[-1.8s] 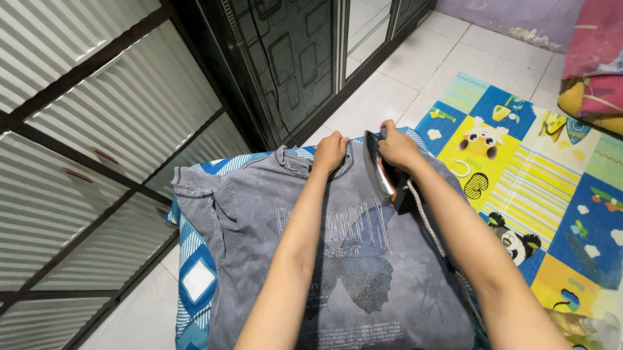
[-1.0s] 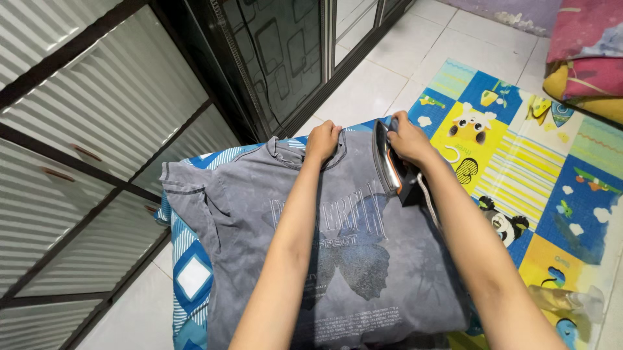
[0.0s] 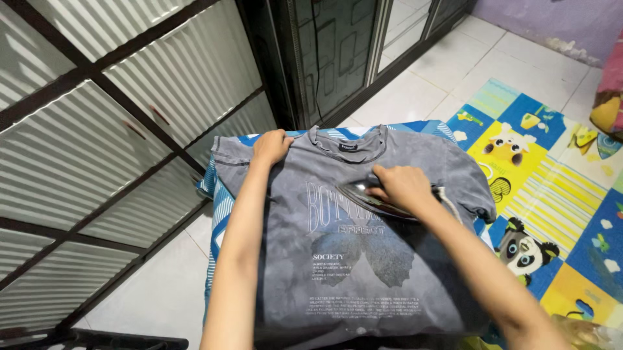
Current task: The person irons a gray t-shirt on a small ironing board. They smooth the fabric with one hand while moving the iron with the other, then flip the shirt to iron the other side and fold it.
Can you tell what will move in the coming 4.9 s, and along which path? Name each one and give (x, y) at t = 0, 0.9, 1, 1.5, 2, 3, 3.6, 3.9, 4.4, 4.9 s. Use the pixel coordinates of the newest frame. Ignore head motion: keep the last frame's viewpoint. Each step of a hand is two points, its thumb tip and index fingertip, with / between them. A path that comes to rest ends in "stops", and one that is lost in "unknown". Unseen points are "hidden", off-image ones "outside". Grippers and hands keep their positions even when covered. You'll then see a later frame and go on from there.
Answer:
black clothes iron: (384, 199) (349, 176) (344, 174) (313, 154) (313, 155) (306, 167) (289, 162) (287, 158) (287, 164) (314, 177)
gray butterfly-print t-shirt: (355, 233) (353, 228) (354, 227) (355, 231) (355, 227) (361, 226) (358, 222) (344, 222) (348, 227) (352, 227)
left hand: (292, 137)/(284, 138) (313, 122)/(306, 123) (315, 120)/(306, 123) (284, 132)/(273, 141) (272, 156)/(259, 158) (260, 147)/(254, 154) (250, 153)/(242, 155) (232, 156)/(220, 157) (255, 218)/(247, 234) (247, 227)/(244, 243)
right hand: (366, 193)/(381, 176) (332, 167)/(349, 153) (327, 164)/(343, 150) (301, 139)/(317, 131) (299, 140)/(317, 133) (287, 160)/(303, 147) (274, 156)/(285, 141) (266, 151)/(280, 137) (266, 154)/(282, 141) (294, 172)/(311, 156)

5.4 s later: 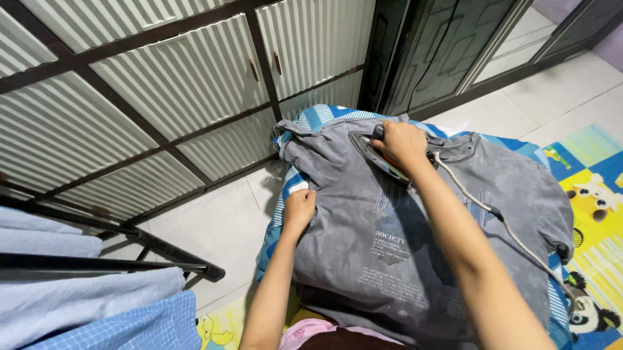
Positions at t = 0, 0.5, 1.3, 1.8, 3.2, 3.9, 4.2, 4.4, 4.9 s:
black clothes iron: (385, 155) (402, 178) (378, 181) (362, 192) (372, 201) (390, 145) (386, 142) (414, 183) (505, 221)
left hand: (314, 190)/(310, 200) (314, 187)/(310, 199) (322, 207)/(311, 219) (322, 221)/(303, 232) (299, 228)/(296, 238) (366, 209)/(347, 177) (362, 212)/(344, 179) (362, 212)/(343, 179) (432, 194)/(435, 161)
right hand: (372, 144)/(389, 134) (389, 175)/(404, 161) (369, 182)/(381, 165) (354, 197)/(360, 180) (359, 203)/(370, 189) (377, 133)/(396, 124) (376, 127)/(392, 121) (404, 167)/(422, 160) (501, 196)/(530, 202)

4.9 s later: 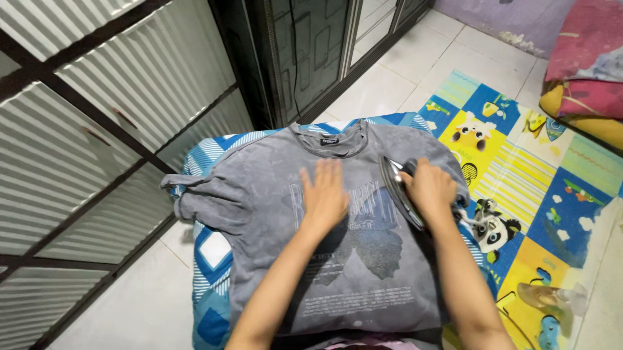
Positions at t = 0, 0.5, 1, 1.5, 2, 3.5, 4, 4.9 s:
black clothes iron: (411, 194) (392, 155) (404, 148) (452, 234) (449, 228) (522, 241) (515, 249) (515, 249)
gray butterfly-print t-shirt: (341, 233) (341, 233) (341, 233) (341, 233) (341, 233) (341, 233) (341, 233) (352, 244)
left hand: (343, 194)/(334, 163) (375, 173)/(363, 149) (374, 170)/(361, 147) (378, 186)/(359, 161) (405, 233)/(377, 199) (398, 234)/(374, 201) (305, 240)/(284, 224) (220, 232)/(226, 221)
right hand: (399, 174)/(423, 170) (386, 137)/(405, 132) (400, 126)/(419, 121) (437, 215)/(461, 210) (436, 207)/(456, 199) (519, 249)/(536, 256) (525, 259)/(548, 270) (467, 224)/(463, 220)

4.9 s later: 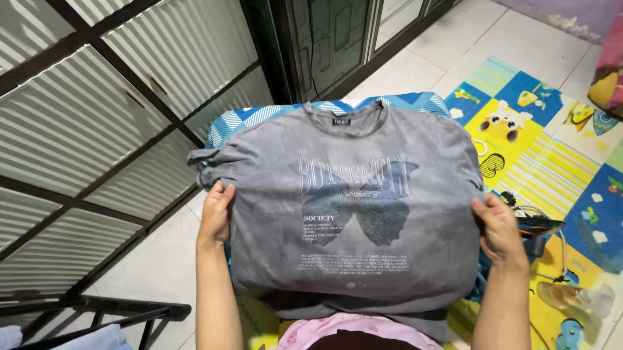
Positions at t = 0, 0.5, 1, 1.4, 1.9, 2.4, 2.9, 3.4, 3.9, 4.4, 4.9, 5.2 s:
gray butterfly-print t-shirt: (352, 209) (357, 168) (338, 188) (376, 202) (412, 193) (419, 178) (341, 171) (360, 166) (371, 179) (369, 180) (350, 156) (339, 162)
left hand: (231, 185)/(237, 177) (232, 85)/(232, 75) (243, 212)/(238, 202) (314, 254)/(320, 226) (285, 135)/(305, 135) (368, 117)/(377, 118) (240, 113)/(248, 101) (362, 87)/(361, 66) (307, 148)/(295, 129) (334, 103)/(331, 103) (249, 74)/(253, 85) (251, 134)/(253, 140)
right hand: (472, 199)/(468, 195) (488, 83)/(492, 77) (383, 177)/(392, 162) (303, 216)/(312, 202) (484, 198)/(480, 190) (436, 151)/(447, 149) (425, 218)/(412, 200) (425, 214)/(416, 200) (445, 184)/(463, 167) (414, 111)/(424, 111) (470, 70)/(472, 71) (427, 134)/(421, 146)

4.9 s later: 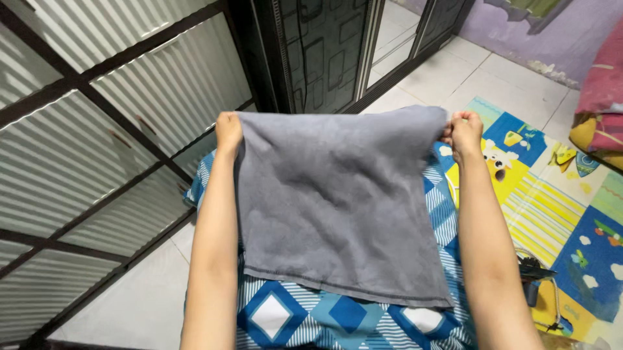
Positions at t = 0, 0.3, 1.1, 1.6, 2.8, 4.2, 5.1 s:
gray butterfly-print t-shirt: (339, 194) (328, 201) (332, 184) (313, 87) (329, 212) stops
left hand: (236, 112)/(240, 123) (237, 173)/(239, 177) (200, 167)/(210, 163) (100, 38)/(103, 45) (221, 167)/(229, 182) (313, 181)/(296, 159) (410, 254)/(400, 213)
right hand: (453, 111)/(455, 112) (415, 173)/(410, 183) (464, 166)/(452, 166) (526, 36)/(517, 34) (430, 162)/(425, 173) (392, 182)/(415, 162) (512, 273)/(522, 276)

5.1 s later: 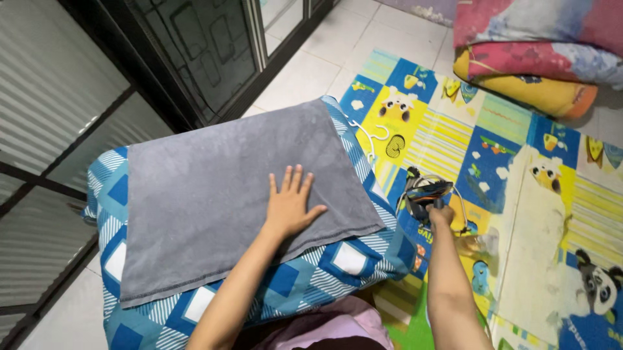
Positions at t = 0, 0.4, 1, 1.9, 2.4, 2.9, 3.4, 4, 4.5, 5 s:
black clothes iron: (429, 197) (407, 155) (298, 137) (298, 114) (264, 143) (232, 130) (190, 139) (89, 148) (84, 161) (57, 186)
left hand: (325, 208)/(308, 173) (282, 160)/(263, 141) (260, 155)/(238, 137) (259, 153)/(236, 134) (203, 151)/(180, 135) (131, 161)/(110, 157) (132, 149)/(124, 162) (108, 157)/(120, 168) (132, 193)/(131, 212) (138, 200)/(130, 216)
right hand: (423, 200)/(432, 200) (412, 139)/(431, 139) (297, 122)/(313, 115) (302, 94)/(320, 88) (273, 146)/(287, 127) (244, 129)/(259, 111) (215, 141)/(230, 120) (135, 150)/(151, 127) (134, 159)/(147, 138) (118, 178)/(129, 156)

